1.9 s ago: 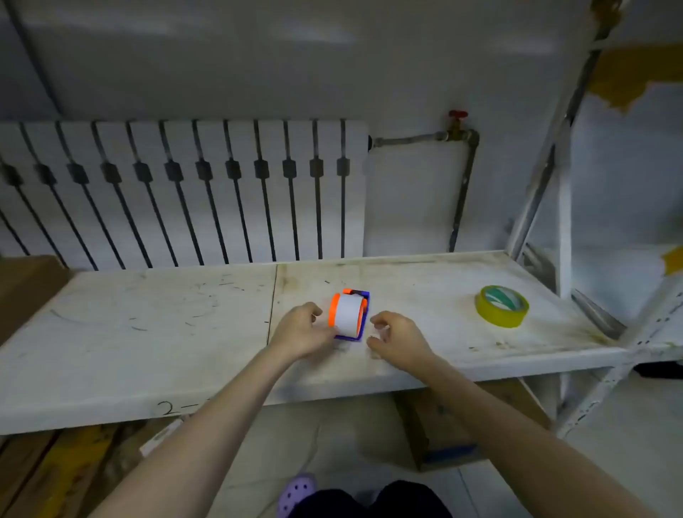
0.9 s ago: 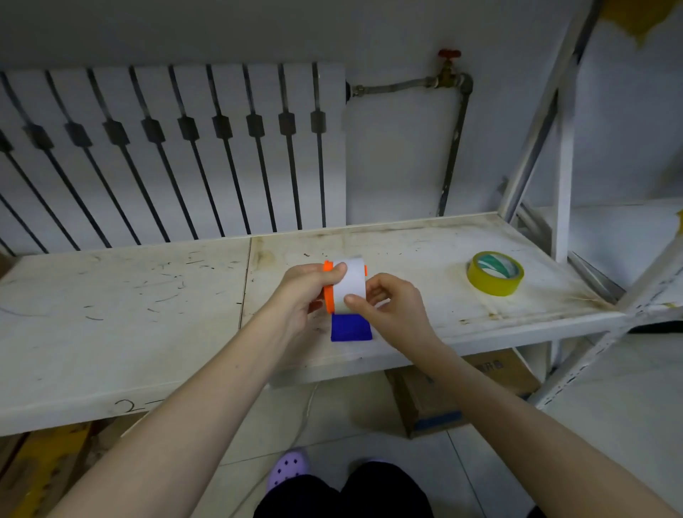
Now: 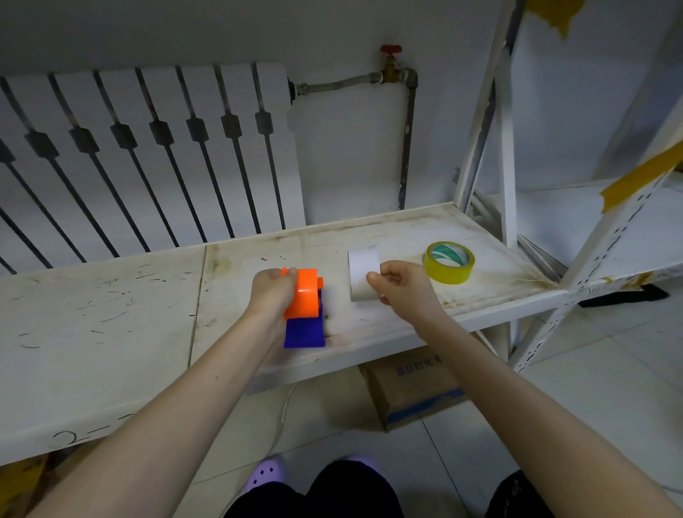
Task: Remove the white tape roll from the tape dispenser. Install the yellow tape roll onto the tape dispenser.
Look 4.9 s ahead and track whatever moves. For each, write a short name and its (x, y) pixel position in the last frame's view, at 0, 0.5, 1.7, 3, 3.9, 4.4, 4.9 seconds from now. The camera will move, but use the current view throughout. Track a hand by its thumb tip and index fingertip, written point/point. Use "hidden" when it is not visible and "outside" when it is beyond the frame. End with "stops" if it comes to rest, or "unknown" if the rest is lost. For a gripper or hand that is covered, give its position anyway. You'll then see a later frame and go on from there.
orange and blue tape dispenser: (304, 307) (320, 300) (312, 305) (247, 273) (269, 279) (281, 285) (281, 301)
white tape roll: (364, 273) (422, 262) (406, 271) stops
yellow tape roll: (448, 262) (448, 262) (449, 252) (305, 283) (319, 294) (313, 296) (311, 293)
left hand: (294, 265)/(294, 271) (311, 271)/(315, 272) (300, 282)/(293, 278) (264, 307)/(263, 291) (274, 311)/(278, 301) (275, 310)/(280, 299) (271, 298)/(276, 290)
right hand: (371, 273)/(375, 288) (435, 275)/(431, 269) (461, 261)/(458, 261) (319, 288)/(304, 296) (334, 291)/(321, 301) (324, 283)/(316, 296) (273, 334)/(313, 273)

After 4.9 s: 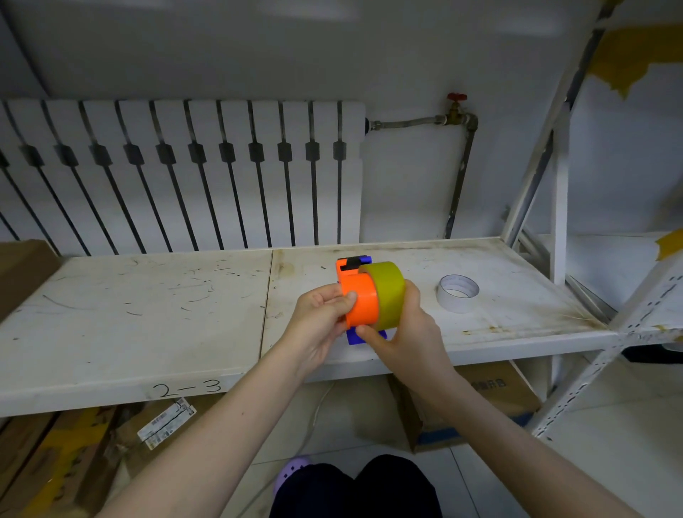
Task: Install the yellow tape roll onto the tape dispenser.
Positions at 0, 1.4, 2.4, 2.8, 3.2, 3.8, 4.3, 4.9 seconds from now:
orange and blue tape dispenser: (360, 298) (349, 300) (350, 325) (349, 326) (353, 326) (357, 327) (350, 323) (351, 327)
yellow tape roll: (384, 295) (345, 298) (343, 336) (344, 336) (346, 341) stops
left hand: (356, 294)/(354, 289) (338, 287)/(340, 288) (339, 337)/(345, 337) (335, 331)/(338, 335) (335, 342)/(339, 340) (335, 338)/(335, 334) (339, 323)/(342, 328) (337, 341)/(338, 334)
right hand: (356, 322)/(391, 278) (359, 346)/(366, 328) (344, 330)/(344, 306) (345, 327)/(342, 315) (347, 348)/(347, 310) (339, 364)/(353, 318) (343, 377)/(341, 314) (348, 326)/(348, 307)

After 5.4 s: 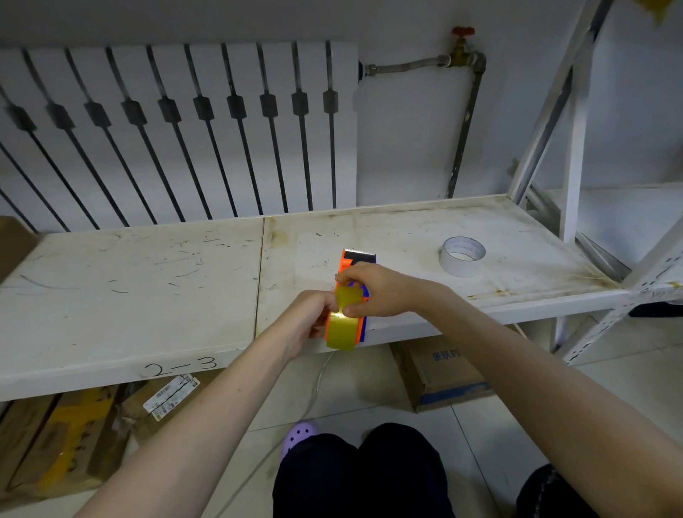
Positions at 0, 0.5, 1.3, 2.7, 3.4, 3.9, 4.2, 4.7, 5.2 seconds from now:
yellow tape roll: (345, 315) (340, 317) (340, 306) (339, 310) (341, 302) stops
left hand: (333, 313)/(330, 310) (342, 297)/(345, 303) (334, 293)/(340, 289) (337, 292)/(342, 293) (335, 297)/(339, 299) (329, 307)/(345, 301) (327, 294)/(340, 296) (331, 317)/(349, 301) (323, 311)/(342, 303)
right hand: (341, 309)/(336, 278) (337, 309)/(345, 286) (341, 307)/(347, 281) (336, 340)/(333, 278) (332, 326)/(342, 270) (331, 316)/(345, 269) (333, 314)/(348, 271) (334, 311)/(349, 268) (339, 295)/(341, 299)

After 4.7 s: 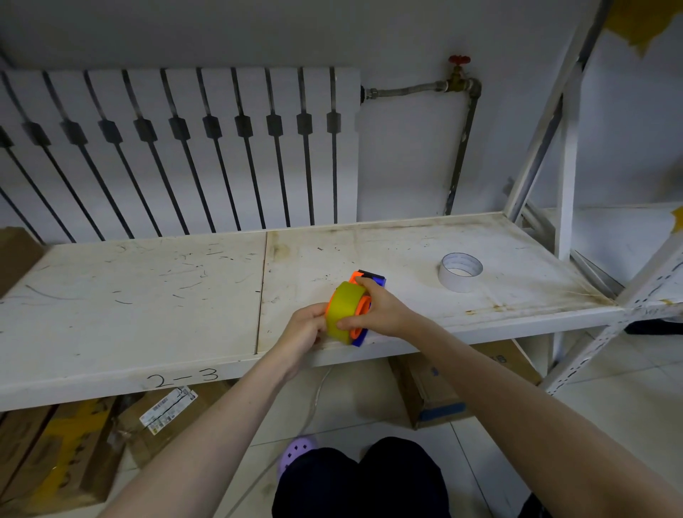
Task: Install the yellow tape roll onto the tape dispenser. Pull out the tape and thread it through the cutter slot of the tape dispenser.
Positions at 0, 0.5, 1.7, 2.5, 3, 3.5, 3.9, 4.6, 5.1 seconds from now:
orange and blue tape dispenser: (356, 307) (346, 310) (335, 322) (322, 320) (325, 320) (330, 323) (315, 330) (308, 323) (314, 320)
yellow tape roll: (346, 312) (346, 312) (328, 314) (306, 315) (313, 313) (316, 317) (299, 320) (291, 313) (280, 311)
left hand: (333, 330)/(351, 315) (325, 324)/(344, 316) (339, 348)/(328, 311) (327, 326)/(304, 300) (331, 305)/(313, 291) (334, 332)/(313, 297) (335, 317)/(315, 300) (318, 312)/(326, 268) (337, 312)/(335, 303)
right hand: (336, 324)/(350, 282) (341, 308)/(342, 313) (351, 254)/(346, 258) (381, 260)/(374, 263) (354, 248)/(361, 243) (344, 229)/(346, 226) (373, 242)/(378, 240) (371, 301)/(380, 301) (371, 304)/(381, 302)

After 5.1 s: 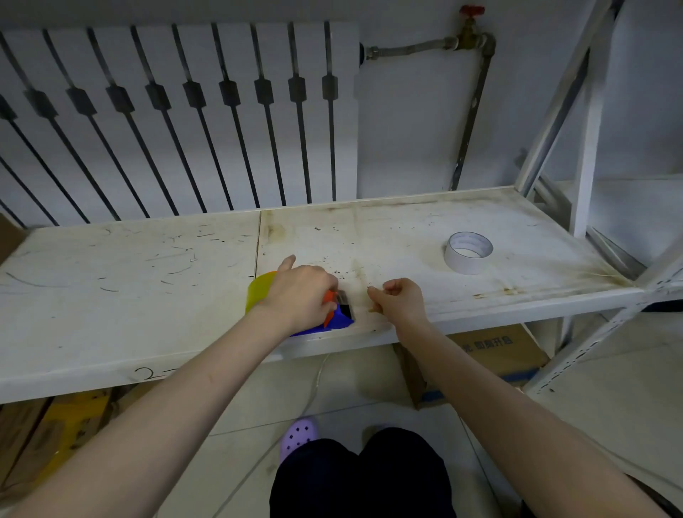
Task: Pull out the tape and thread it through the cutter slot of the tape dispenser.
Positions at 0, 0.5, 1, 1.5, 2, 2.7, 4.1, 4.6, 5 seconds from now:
orange and blue tape dispenser: (309, 308) (309, 308) (307, 307) (307, 306) (308, 304) (313, 300) (350, 280) stops
yellow tape roll: (272, 299) (270, 297) (270, 297) (271, 297) (274, 298) (278, 294) (335, 281) stops
left hand: (334, 300)/(333, 289) (329, 306)/(335, 300) (326, 304)/(330, 302) (326, 304)/(323, 299) (313, 304)/(318, 293) (360, 322)/(341, 271) (373, 292)/(355, 251) (377, 294)/(361, 251) (376, 294)/(361, 250)
right hand: (371, 289)/(383, 287) (365, 298)/(377, 292) (365, 297)/(377, 292) (370, 286)/(382, 281) (363, 275)/(373, 270) (376, 283)/(389, 280) (388, 228)/(400, 225) (391, 246)/(399, 246) (378, 256)/(379, 266)

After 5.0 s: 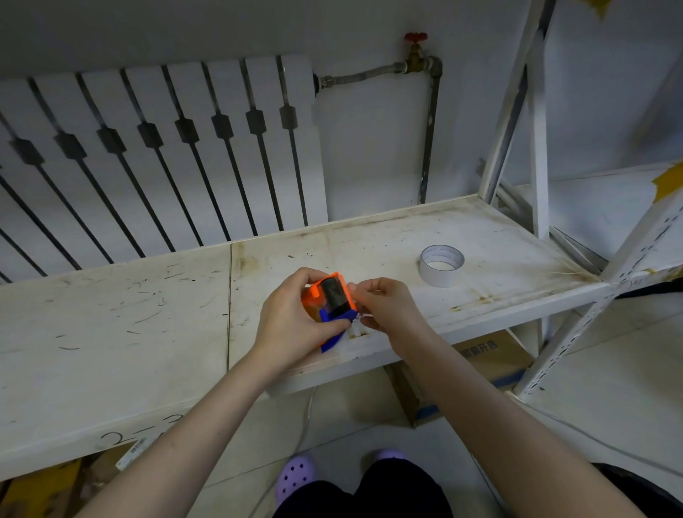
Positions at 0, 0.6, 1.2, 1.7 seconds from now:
orange and blue tape dispenser: (327, 311) (322, 310) (324, 294) (401, 271)
yellow tape roll: (311, 312) (305, 317) (330, 319) (402, 295)
left hand: (352, 323)/(333, 280) (347, 320)/(324, 276) (321, 257)/(304, 268) (303, 261)/(297, 258)
right hand: (351, 282)/(354, 292) (331, 292)/(332, 310) (312, 351)/(344, 269) (383, 293)/(422, 248)

